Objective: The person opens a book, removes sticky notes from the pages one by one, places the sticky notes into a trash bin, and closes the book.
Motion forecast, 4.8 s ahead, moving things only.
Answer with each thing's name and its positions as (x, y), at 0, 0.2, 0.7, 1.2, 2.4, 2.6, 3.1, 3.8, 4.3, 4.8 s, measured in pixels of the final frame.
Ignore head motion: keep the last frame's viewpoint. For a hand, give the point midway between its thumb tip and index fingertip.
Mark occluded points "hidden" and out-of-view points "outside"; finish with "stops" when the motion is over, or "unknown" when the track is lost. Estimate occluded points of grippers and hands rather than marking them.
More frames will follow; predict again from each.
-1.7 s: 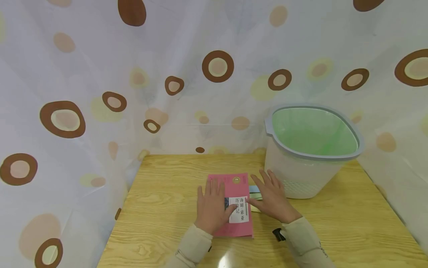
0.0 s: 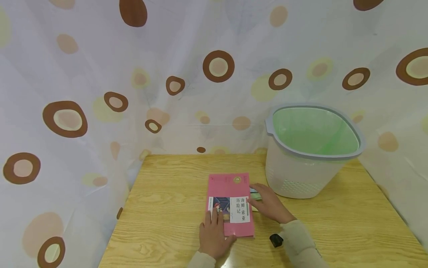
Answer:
pink paperback book: (230, 205) (230, 205) (230, 204) (230, 204) (230, 204) (230, 204) (228, 203) (226, 202) (221, 201) (211, 203)
left hand: (233, 220) (233, 219) (232, 220) (231, 219) (232, 219) (232, 219) (230, 209) (257, 233) (230, 224) (212, 215)
right hand: (252, 189) (252, 189) (251, 184) (249, 186) (249, 182) (248, 183) (245, 180) (231, 178) (226, 184) (227, 213)

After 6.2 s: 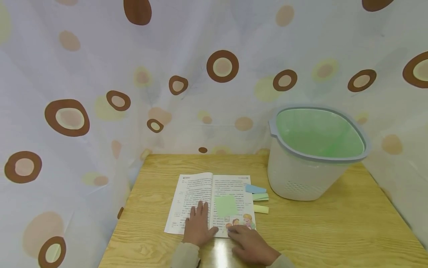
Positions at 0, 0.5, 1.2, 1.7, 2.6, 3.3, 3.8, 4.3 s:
blue sticky note strip: (255, 189) (255, 189) (251, 188) (251, 187) (249, 190) (246, 187) (238, 185) (290, 148)
right hand: (234, 236) (234, 236) (251, 184) (255, 184) (255, 185) (252, 181) (246, 179) (299, 145)

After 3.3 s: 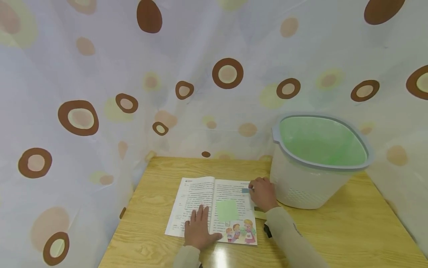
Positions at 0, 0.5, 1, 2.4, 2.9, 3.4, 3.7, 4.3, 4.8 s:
blue sticky note strip: (247, 191) (240, 187) (292, 152) hidden hidden hidden hidden hidden hidden
right hand: (253, 186) (247, 183) (300, 151) (331, 137) (310, 150) (270, 177) (261, 186) (255, 197) (248, 201)

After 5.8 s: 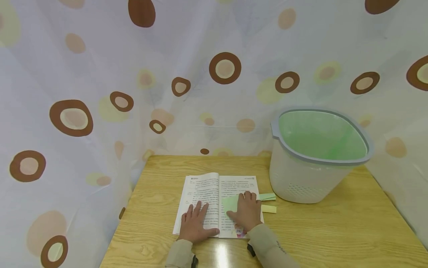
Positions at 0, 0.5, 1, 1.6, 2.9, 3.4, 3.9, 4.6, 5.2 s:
green square sticky note: (233, 205) (232, 205) (232, 205) (231, 206) (233, 207) (241, 199) (242, 186) (319, 123) (320, 133)
right hand: (237, 202) (238, 205) (238, 206) (239, 203) (243, 201) (252, 197) (255, 185) (331, 128) (337, 135)

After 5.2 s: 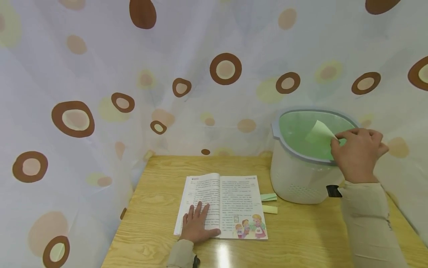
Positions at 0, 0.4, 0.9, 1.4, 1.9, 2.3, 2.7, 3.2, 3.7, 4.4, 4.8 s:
green square sticky note: (321, 134) (304, 151) hidden hidden hidden hidden hidden hidden hidden hidden hidden
right hand: (338, 136) (337, 137) (337, 134) (329, 142) (292, 159) (273, 174) (268, 188) (263, 199) (262, 202) (263, 195) (263, 196)

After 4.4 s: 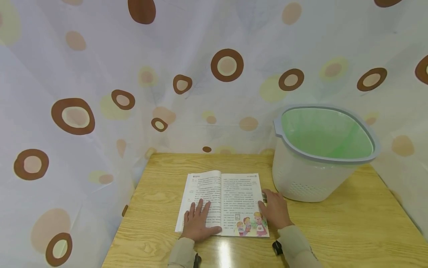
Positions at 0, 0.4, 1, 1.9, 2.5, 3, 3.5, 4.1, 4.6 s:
right hand: (264, 194) (265, 194) (264, 192) (248, 198) (233, 206) (218, 219) (215, 228) (227, 228) (229, 231)

